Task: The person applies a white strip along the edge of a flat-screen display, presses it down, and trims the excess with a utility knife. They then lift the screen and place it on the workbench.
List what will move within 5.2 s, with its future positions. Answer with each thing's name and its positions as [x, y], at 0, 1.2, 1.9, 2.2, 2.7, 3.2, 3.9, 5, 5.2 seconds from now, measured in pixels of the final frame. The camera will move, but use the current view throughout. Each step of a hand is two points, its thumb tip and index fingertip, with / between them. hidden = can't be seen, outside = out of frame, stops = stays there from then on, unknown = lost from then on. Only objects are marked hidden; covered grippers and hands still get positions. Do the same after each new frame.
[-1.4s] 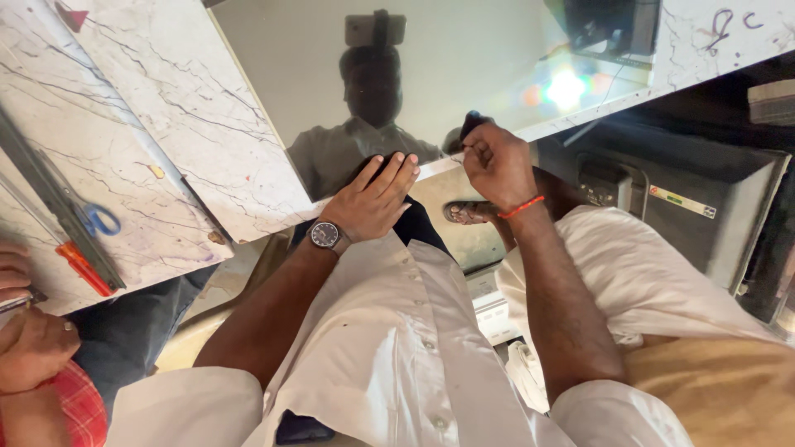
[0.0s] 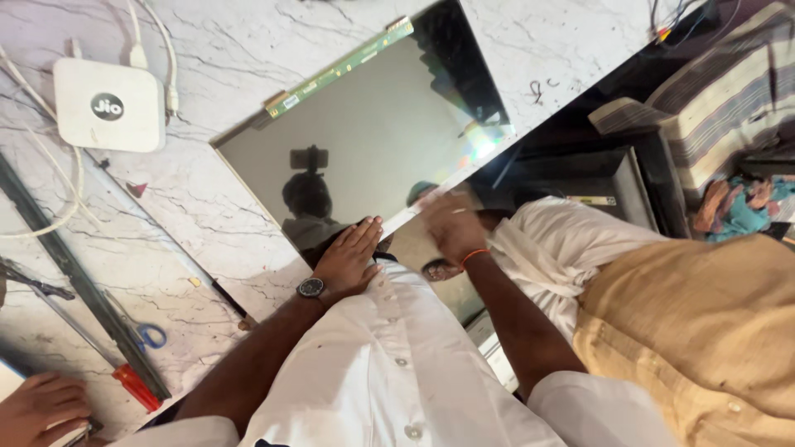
glossy black LCD panel with green circuit board: [366, 134] [393, 141] [390, 139] [400, 134] [412, 161] [391, 210] [385, 245] [381, 331] [382, 319]
left hand: [380, 267]/[379, 229] [249, 207]/[242, 205] [257, 197]/[260, 205] [261, 196]/[253, 206] [249, 225]/[241, 228] [225, 255]/[218, 264] [261, 264]/[205, 266] [230, 260]/[223, 244] [209, 310]/[185, 286]
right hand: [440, 231]/[435, 226] [475, 51]/[481, 43] [468, 66]/[480, 52] [480, 51]/[492, 33] [518, 41]/[535, 24] [499, 64]/[501, 47] [509, 75]/[523, 74] [407, 173]/[381, 160] [408, 173]/[389, 161]

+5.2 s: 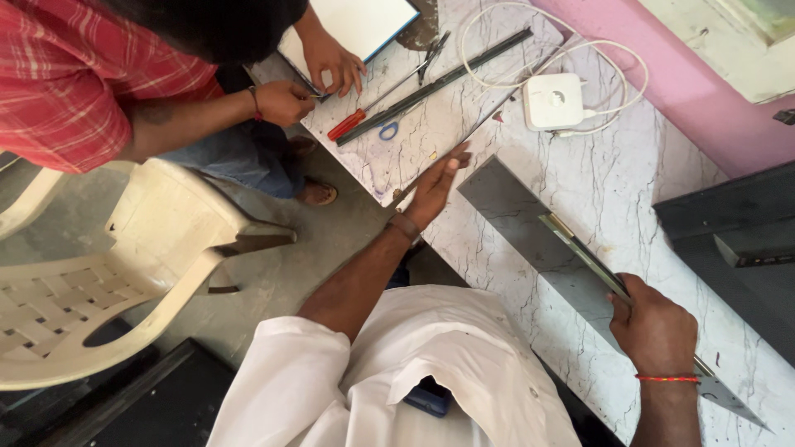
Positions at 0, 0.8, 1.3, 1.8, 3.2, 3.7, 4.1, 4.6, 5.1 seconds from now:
glossy black LCD panel with green circuit board: [584, 273] [580, 269] [578, 204] [556, 193] [604, 256] [599, 214] [579, 171] [543, 16] outside
left hand: [455, 166]/[465, 150] [342, 269]/[340, 278] [503, 203]/[544, 170] [552, 185]/[589, 139] [359, 279]/[347, 289] [296, 170]/[304, 156] [218, 95]/[225, 83] [271, 49]/[283, 13] [265, 50]/[264, 47]
right hand: [612, 296]/[619, 279] [623, 293]/[628, 287] [637, 254]/[653, 255] [633, 246]/[653, 248] [678, 302]/[694, 291] [652, 260]/[677, 255] [632, 184]/[647, 186] [602, 36]/[617, 46] outside

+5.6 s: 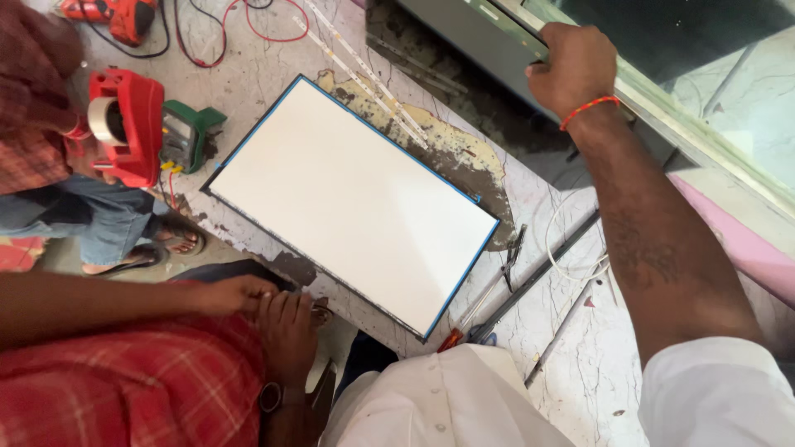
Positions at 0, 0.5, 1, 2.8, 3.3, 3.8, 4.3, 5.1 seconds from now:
glossy black LCD panel with green circuit board: [515, 81] [495, 69] [501, 59] [508, 129] hidden hidden hidden hidden
silver craft knife: hidden [292, 301] [248, 286] hidden [422, 383] [436, 385] [410, 391] [405, 384]
left hand: [305, 310]/[307, 294] [286, 299]/[283, 280] [252, 275]/[240, 256] [212, 141]/[209, 128] [400, 379]/[414, 357] [405, 337]/[417, 328] stops
right hand: [532, 67]/[548, 56] [518, 59]/[531, 46] [529, 57]/[538, 12] [415, 286]/[430, 268] [423, 364]/[430, 356] [434, 375]/[437, 373] [408, 372]/[410, 374] [408, 367]/[410, 365]

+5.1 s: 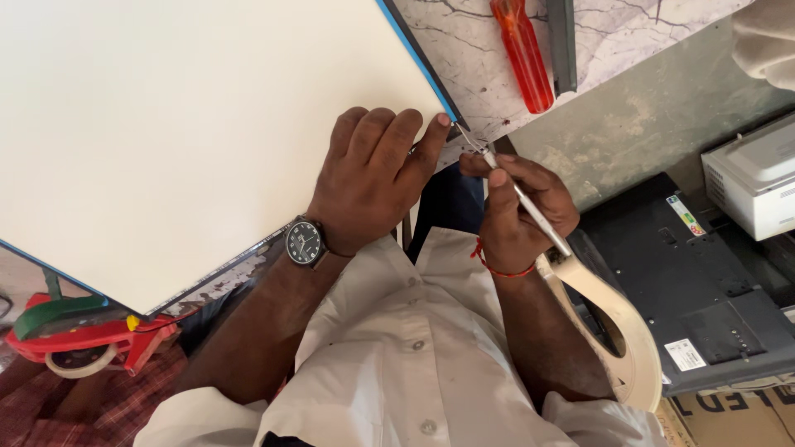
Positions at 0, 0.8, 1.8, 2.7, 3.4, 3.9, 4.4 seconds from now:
silver craft knife: [522, 199] [514, 193] [499, 187] [501, 190] [508, 185] [505, 184] [502, 192]
left hand: [424, 146]/[442, 116] [426, 147]/[443, 118] [436, 137]/[445, 112] [434, 140]/[434, 118] [436, 145]/[443, 112] [435, 134]/[442, 106] [432, 119]/[445, 97]
right hand: [497, 172]/[501, 160] [495, 171]/[499, 161] [489, 173]/[486, 152] [488, 170]/[486, 151] [499, 168]/[486, 147] [495, 168]/[485, 149] [491, 178]/[483, 157]

